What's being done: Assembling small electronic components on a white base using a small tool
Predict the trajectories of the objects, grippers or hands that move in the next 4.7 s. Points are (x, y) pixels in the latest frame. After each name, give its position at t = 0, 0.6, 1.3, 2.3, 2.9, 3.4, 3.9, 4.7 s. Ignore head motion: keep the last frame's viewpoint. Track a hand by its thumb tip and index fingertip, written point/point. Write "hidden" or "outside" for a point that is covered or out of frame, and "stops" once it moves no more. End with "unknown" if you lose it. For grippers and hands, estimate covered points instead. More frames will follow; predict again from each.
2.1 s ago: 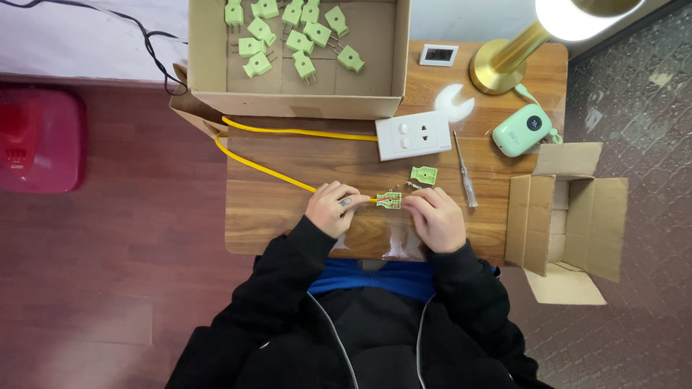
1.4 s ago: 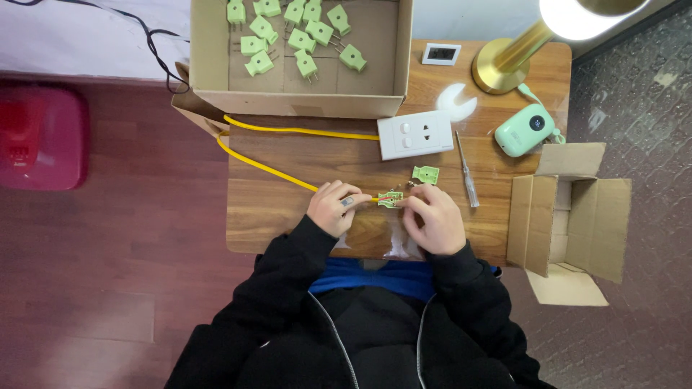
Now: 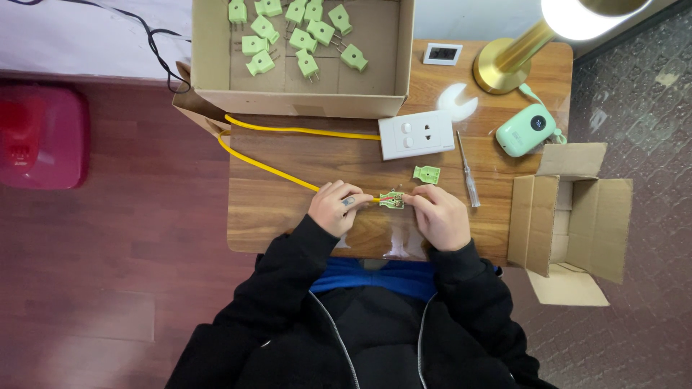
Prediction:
green plug cover: (427, 174) (424, 174) (422, 185) (398, 200) (393, 199) (392, 200) (392, 203) (419, 185)
right hand: (415, 197)/(410, 203) (429, 183)/(430, 171) (430, 192)/(428, 177) (403, 211)/(402, 191) (398, 210)/(397, 195) (400, 212)/(399, 198) (399, 214)/(397, 198) (422, 197)/(427, 179)

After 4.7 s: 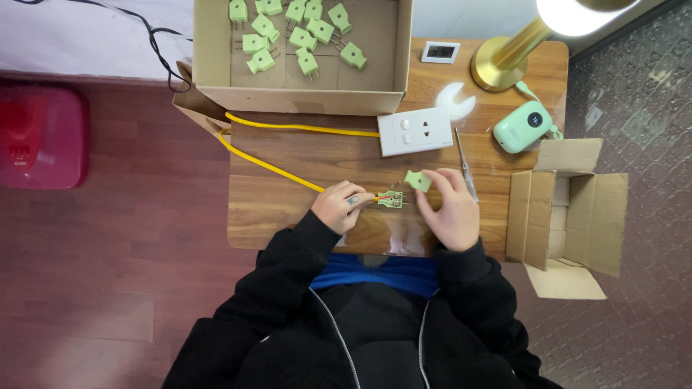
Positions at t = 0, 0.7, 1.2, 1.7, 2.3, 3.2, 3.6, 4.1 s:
green plug cover: (417, 180) (419, 178) (419, 178) (419, 179) (420, 179) (392, 198) (392, 200) (396, 204)
left hand: (370, 199)/(371, 198) (371, 200)/(371, 198) (371, 199)/(371, 199) (370, 198)/(370, 198) (370, 200)/(370, 200) (370, 199)/(370, 199) (380, 203)/(374, 196) (386, 207)/(391, 196)
right hand: (420, 192)/(425, 174) (400, 199)/(401, 199) (399, 201)/(401, 196) (422, 187)/(426, 171) (419, 189)/(426, 171) (395, 208)/(394, 194) (394, 208)/(394, 198) (399, 208)/(400, 200)

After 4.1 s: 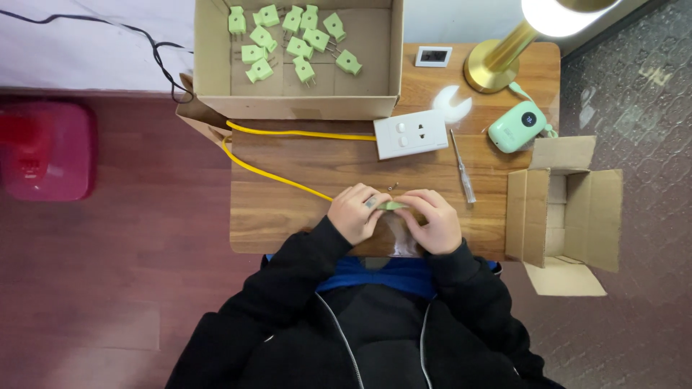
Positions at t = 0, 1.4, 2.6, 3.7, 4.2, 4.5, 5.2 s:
green plug body: (394, 206) (389, 206) (393, 204) (391, 209) (382, 189) (382, 176) (384, 179)
left hand: (384, 209)/(389, 198) (386, 193)/(383, 191) (388, 210)/(384, 201) (383, 214)/(386, 208) (381, 198)/(376, 189) (383, 185)/(379, 179) (384, 188)/(381, 182)
right hand: (397, 209)/(397, 202) (391, 213)/(393, 198) (391, 211)/(394, 197) (389, 215)/(392, 202) (401, 193)/(404, 173) (400, 189)/(402, 184) (396, 187)/(389, 184)

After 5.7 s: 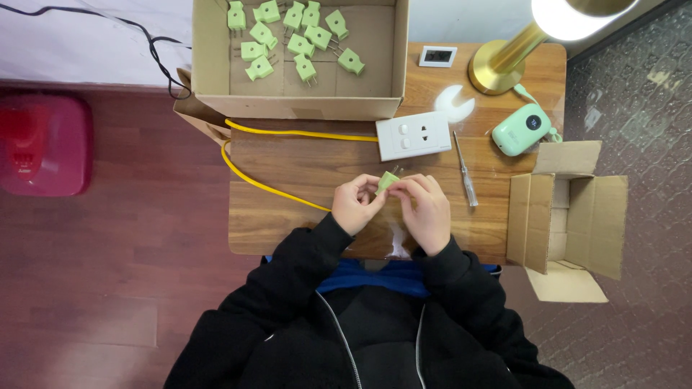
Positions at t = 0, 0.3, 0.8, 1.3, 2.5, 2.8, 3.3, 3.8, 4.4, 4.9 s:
clear-handled screwdriver: (465, 171) (465, 171) (465, 171) (467, 173) (417, 213) (418, 210) (419, 208) (417, 208) (420, 206) (416, 201)
right hand: (393, 187)/(393, 192) (392, 186)/(398, 187) (426, 184)/(432, 178) (468, 186)/(476, 185) (422, 218)/(423, 214) (424, 213)/(421, 204) (429, 213)/(422, 200) (426, 215)/(427, 211) (428, 212)/(433, 201) (423, 203)/(433, 216)

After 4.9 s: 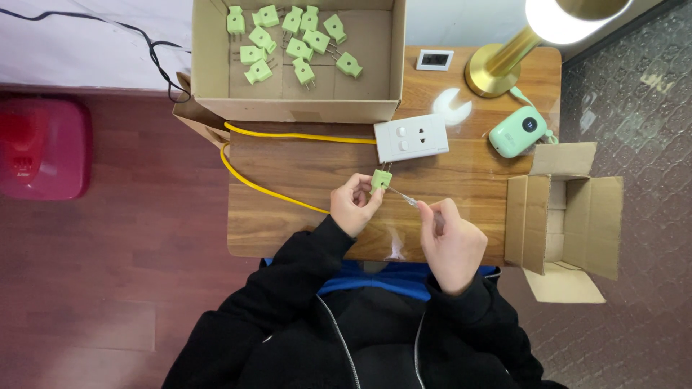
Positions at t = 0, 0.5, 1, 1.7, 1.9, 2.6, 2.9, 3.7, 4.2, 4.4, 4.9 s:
clear-handled screwdriver: (413, 202) (415, 199) (410, 204) (414, 202) (415, 202) (421, 200) (417, 199) (435, 198) (482, 183) (477, 182) (473, 190)
right hand: (420, 205)/(430, 218) (423, 209)/(427, 207) (418, 207)/(429, 219) (420, 206)/(428, 216) (422, 204)/(435, 222) (423, 210)/(429, 212) (419, 207)/(427, 215) (445, 200)/(446, 206) (479, 192)/(490, 192) (473, 194)/(485, 188) (406, 205)/(396, 199)

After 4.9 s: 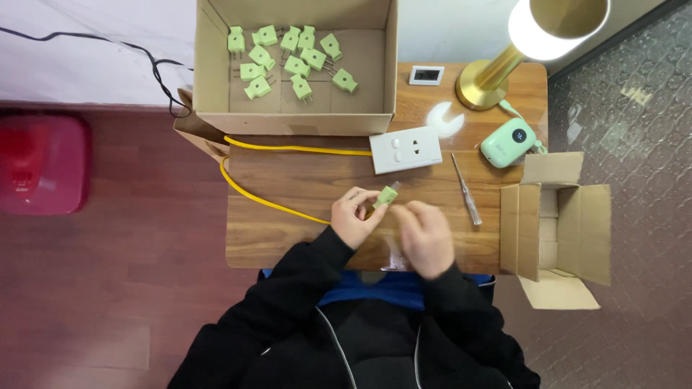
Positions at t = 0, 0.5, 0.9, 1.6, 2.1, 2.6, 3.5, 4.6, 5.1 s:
green plug body: (386, 197) (396, 180) (420, 147) (414, 152) (403, 160) (402, 161) (403, 161) (403, 154) (401, 153)
white socket box: (405, 150) (405, 150) (405, 150) (398, 155) (391, 163) (391, 164) (390, 164) (390, 157) (389, 157)
yellow cable: (268, 203) (269, 194) (315, 155) (317, 150) (311, 152) (311, 153) (311, 154) (312, 149) (309, 148)
left hand: (385, 206)/(380, 194) (379, 206)/(383, 181) (361, 195)/(375, 190) (368, 186)/(367, 170) (383, 182)/(376, 161) (383, 182)/(375, 159) (383, 181)/(375, 169) (384, 176)/(365, 148) (383, 176)/(364, 145)
right hand: (403, 214)/(394, 208) (386, 196)/(378, 191) (420, 151)/(417, 138) (406, 153)/(410, 144) (396, 164)/(403, 152) (397, 165)/(402, 152) (396, 165)/(401, 150) (395, 161)/(404, 144) (395, 162)/(404, 144)

